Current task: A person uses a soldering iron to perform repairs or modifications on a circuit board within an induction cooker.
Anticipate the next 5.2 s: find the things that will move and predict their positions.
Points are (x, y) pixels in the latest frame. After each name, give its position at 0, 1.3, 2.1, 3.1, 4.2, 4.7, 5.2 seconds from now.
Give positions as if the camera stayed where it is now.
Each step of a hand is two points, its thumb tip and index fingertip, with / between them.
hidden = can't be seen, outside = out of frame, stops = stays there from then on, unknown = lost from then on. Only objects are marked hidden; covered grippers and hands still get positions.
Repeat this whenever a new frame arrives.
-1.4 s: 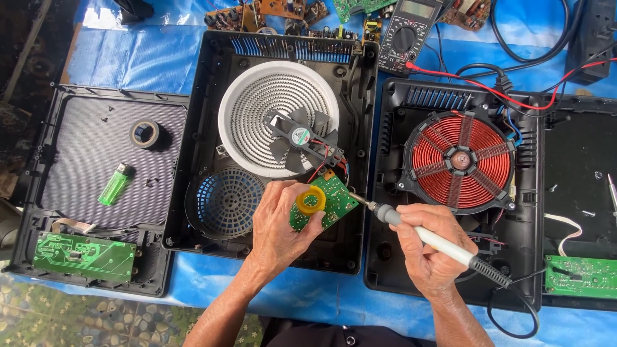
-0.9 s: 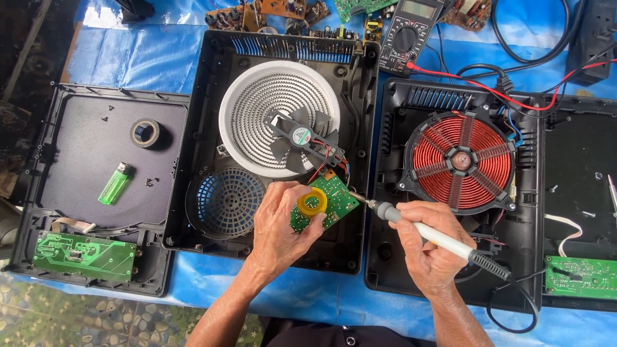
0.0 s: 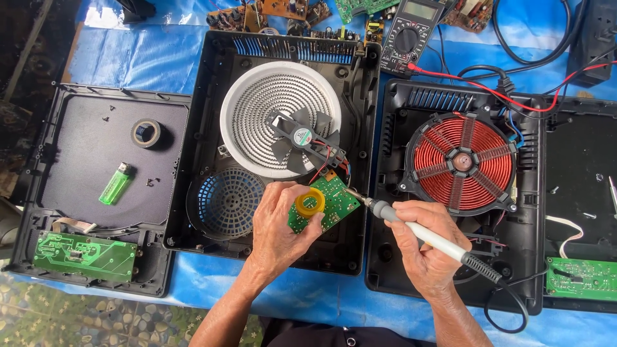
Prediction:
white and gray soldering iron: (424, 234) (418, 236) (414, 239) (415, 237) (409, 240) (402, 239) (407, 241)
right hand: (393, 217)/(400, 214) (392, 223)/(394, 215) (386, 225)/(389, 217) (386, 222)/(391, 215) (382, 229)/(385, 219) (376, 231)/(379, 216) (377, 231)/(380, 221)

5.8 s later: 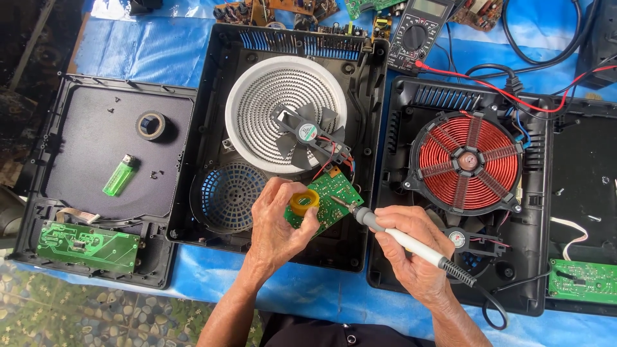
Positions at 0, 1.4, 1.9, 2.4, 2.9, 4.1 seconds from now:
right hand: (378, 231)/(380, 220) (371, 240)/(373, 226) (376, 241)/(377, 229) (374, 242)/(376, 230) (376, 239)/(378, 229) (373, 242)/(373, 231)

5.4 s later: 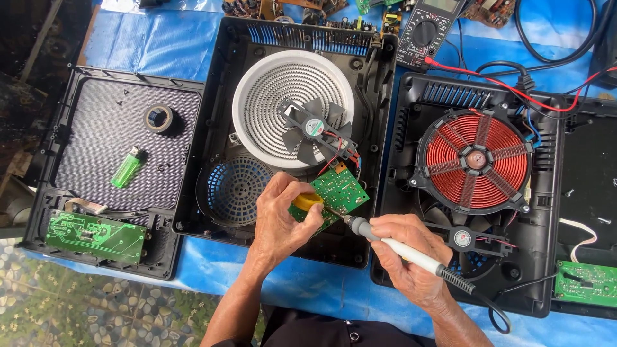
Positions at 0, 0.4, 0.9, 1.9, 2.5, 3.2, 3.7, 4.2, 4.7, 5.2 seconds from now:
white and gray soldering iron: (401, 250) (401, 250) (398, 251) (403, 253) (400, 254) (413, 251) (436, 261) (452, 264) (477, 260) (418, 284)
yellow solder wire spool: (308, 201) (307, 202) (307, 203) (308, 204) (307, 204) (312, 198) (301, 205) (293, 214) (297, 220) (300, 225)
left hand: (316, 206)/(314, 196) (316, 205)/(313, 197) (316, 206)/(312, 199) (316, 209)/(312, 203) (316, 209)/(314, 201) (320, 206)/(315, 195) (308, 216)/(301, 208) (286, 226)/(291, 220) (299, 233)/(296, 227) (303, 239)/(300, 231)
right hand: (375, 242)/(377, 229) (376, 243)/(377, 230) (373, 244)/(374, 231) (379, 243)/(380, 233) (375, 243)/(376, 235) (388, 241)/(387, 235) (411, 248)/(411, 252) (422, 259)/(436, 249) (452, 250)/(454, 239) (385, 277)/(410, 267)

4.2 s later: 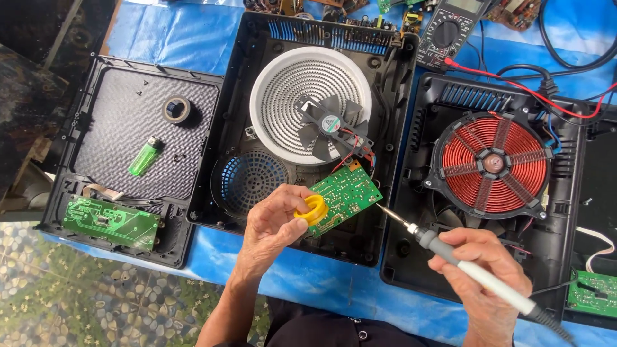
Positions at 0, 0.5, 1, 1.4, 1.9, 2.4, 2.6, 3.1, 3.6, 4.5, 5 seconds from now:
white and gray soldering iron: (469, 268) (495, 265) (433, 286) (420, 284) (406, 288) (413, 286) (413, 287) (411, 287) (409, 288) stops
yellow solder wire spool: (311, 209) (314, 215) (316, 221) (322, 223) stops
left hand: (304, 220)/(309, 215) (315, 228)/(313, 222) (318, 235)/(316, 227) (323, 236)/(323, 226) stops
right hand: (438, 262)/(453, 252) (469, 254)/(472, 243) (399, 277)/(425, 268) (402, 293)/(397, 262) (365, 276)/(381, 260) (388, 261)/(383, 258) (385, 262)/(381, 260) (384, 261)/(379, 259) (380, 257)/(378, 259) (379, 258)/(378, 257) (374, 258)/(374, 257)

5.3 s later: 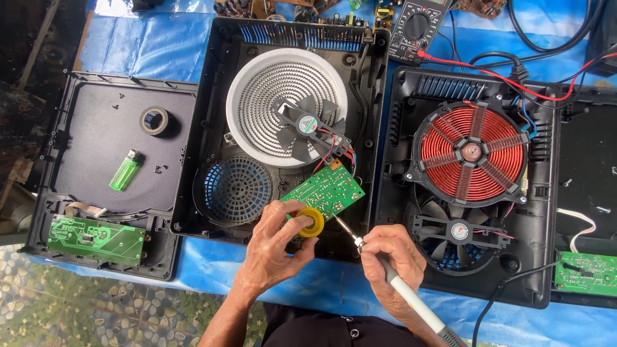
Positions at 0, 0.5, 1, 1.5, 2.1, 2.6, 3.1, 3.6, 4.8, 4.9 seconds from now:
yellow solder wire spool: (308, 222) (314, 222) (313, 222) (311, 221) (310, 219) (301, 226) (323, 251) (330, 255) (333, 269) (333, 271)
left hand: (312, 233)/(309, 222) (317, 234)/(315, 223) (316, 234)/(315, 222) (317, 232)/(312, 222) (316, 229)/(312, 220) (305, 240)/(303, 231) (313, 258)/(322, 256) (321, 260)/(328, 258) (330, 276)/(328, 277) (329, 277)/(326, 277)
right hand: (365, 252)/(366, 253) (365, 251)/(366, 254) (363, 250)/(365, 253) (355, 253)/(359, 250) (355, 253)/(358, 251) (355, 260)/(359, 253) (362, 257)/(359, 242) (357, 259)/(356, 252) (363, 266)/(360, 266) (363, 267)/(360, 267)

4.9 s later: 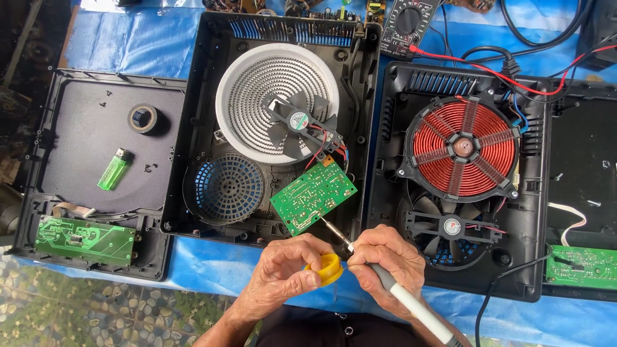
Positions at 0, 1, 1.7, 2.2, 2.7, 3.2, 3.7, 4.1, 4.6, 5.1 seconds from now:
white and gray soldering iron: (393, 286) (415, 261) (414, 262) (411, 261) (407, 262) (408, 260) (407, 258) (402, 260) stops
yellow solder wire spool: (325, 269) (308, 217) (314, 213) (313, 214) (309, 213) (312, 211) (312, 208) (311, 209) (308, 211) (308, 214)
left hand: (321, 275)/(318, 275) (315, 228)/(310, 223) (322, 224)/(316, 218) (322, 225)/(316, 220) (318, 224)/(312, 220) (321, 222)/(314, 216) (322, 219)/(315, 213) (321, 219)/(314, 213) (318, 221)/(310, 216) (318, 224)/(309, 219)
right hand: (355, 264)/(353, 264) (367, 239)/(380, 225) (368, 235)/(377, 228) (365, 237)/(373, 228) (361, 238)/(370, 229) (363, 234)/(373, 226) (361, 232)/(370, 223) (354, 235)/(365, 225) (352, 238)/(362, 227) (353, 240)/(361, 230)

